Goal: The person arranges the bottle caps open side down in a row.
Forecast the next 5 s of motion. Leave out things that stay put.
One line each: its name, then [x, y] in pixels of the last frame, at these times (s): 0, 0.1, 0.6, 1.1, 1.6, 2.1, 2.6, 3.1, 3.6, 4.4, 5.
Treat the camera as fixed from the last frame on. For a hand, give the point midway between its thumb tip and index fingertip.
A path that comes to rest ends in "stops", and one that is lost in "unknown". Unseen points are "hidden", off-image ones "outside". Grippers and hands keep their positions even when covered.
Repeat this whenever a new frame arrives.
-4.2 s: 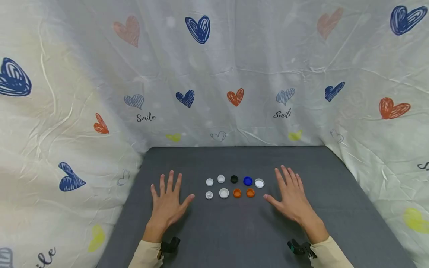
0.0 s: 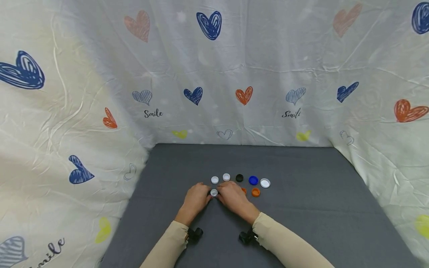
small white bottle cap: [214, 192] [214, 192] [215, 190] [219, 189] [225, 193] [228, 196] [229, 196] [228, 195] [227, 195] [229, 198] [215, 210]
left hand: [210, 195] [210, 195] [212, 192] [216, 189] [222, 193] [224, 196] [224, 198] [224, 197] [224, 197] [225, 199] [213, 211]
right hand: [216, 196] [217, 196] [217, 194] [219, 190] [226, 193] [227, 196] [229, 197] [228, 197] [229, 198] [228, 199] [214, 212]

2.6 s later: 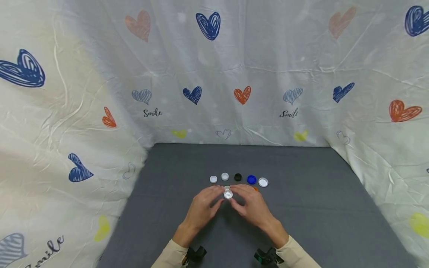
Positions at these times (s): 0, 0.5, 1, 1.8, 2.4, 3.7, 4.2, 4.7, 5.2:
small white bottle cap: [228, 194] [226, 194] [226, 193] [227, 197] [214, 209] [206, 224] stops
left hand: [223, 196] [223, 195] [222, 195] [223, 197] [212, 210] [204, 225] [204, 208] [216, 194] [221, 191]
right hand: [227, 195] [227, 195] [228, 196] [227, 198] [213, 210] [205, 225] [212, 211] [225, 191] [228, 188]

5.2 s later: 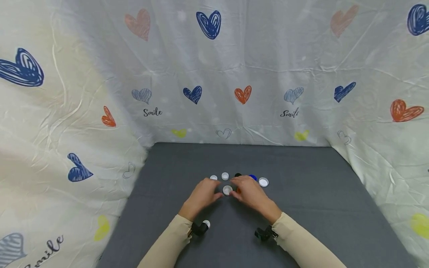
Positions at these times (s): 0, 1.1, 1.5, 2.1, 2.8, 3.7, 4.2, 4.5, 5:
left hand: [221, 191] [221, 193] [222, 192] [225, 188] [227, 194] [227, 195] stops
right hand: [229, 187] [230, 194] [230, 193] [230, 188] [232, 194] [233, 195] [234, 194] [235, 194] [232, 195]

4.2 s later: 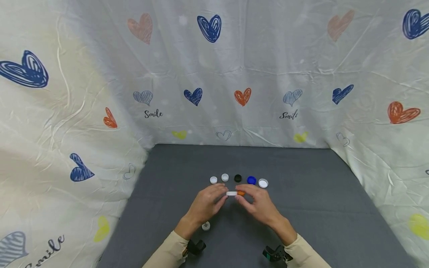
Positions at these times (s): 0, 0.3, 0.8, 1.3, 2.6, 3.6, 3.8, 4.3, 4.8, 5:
large white bottle cap: [232, 194] [231, 192] [231, 194] [231, 195] [227, 217] [223, 224] stops
left hand: [226, 195] [225, 195] [227, 198] [227, 197] [223, 220] [220, 226] [220, 222] [223, 202] [233, 191] [235, 190]
right hand: [234, 194] [235, 194] [232, 195] [232, 197] [226, 219] [223, 227] [225, 224] [238, 199] [244, 190] [244, 189]

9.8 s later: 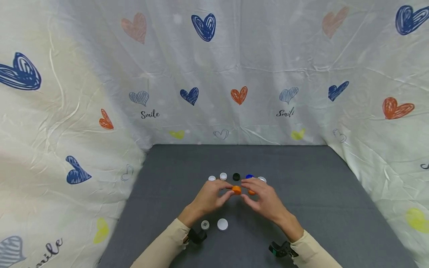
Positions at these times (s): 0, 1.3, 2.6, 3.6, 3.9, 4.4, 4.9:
orange bottle cap: [237, 190] [239, 197] [239, 226] stops
left hand: [233, 192] [235, 199] [234, 228] [246, 192] stops
right hand: [240, 192] [239, 199] [237, 229] [257, 189] [256, 189] [256, 190] [254, 192]

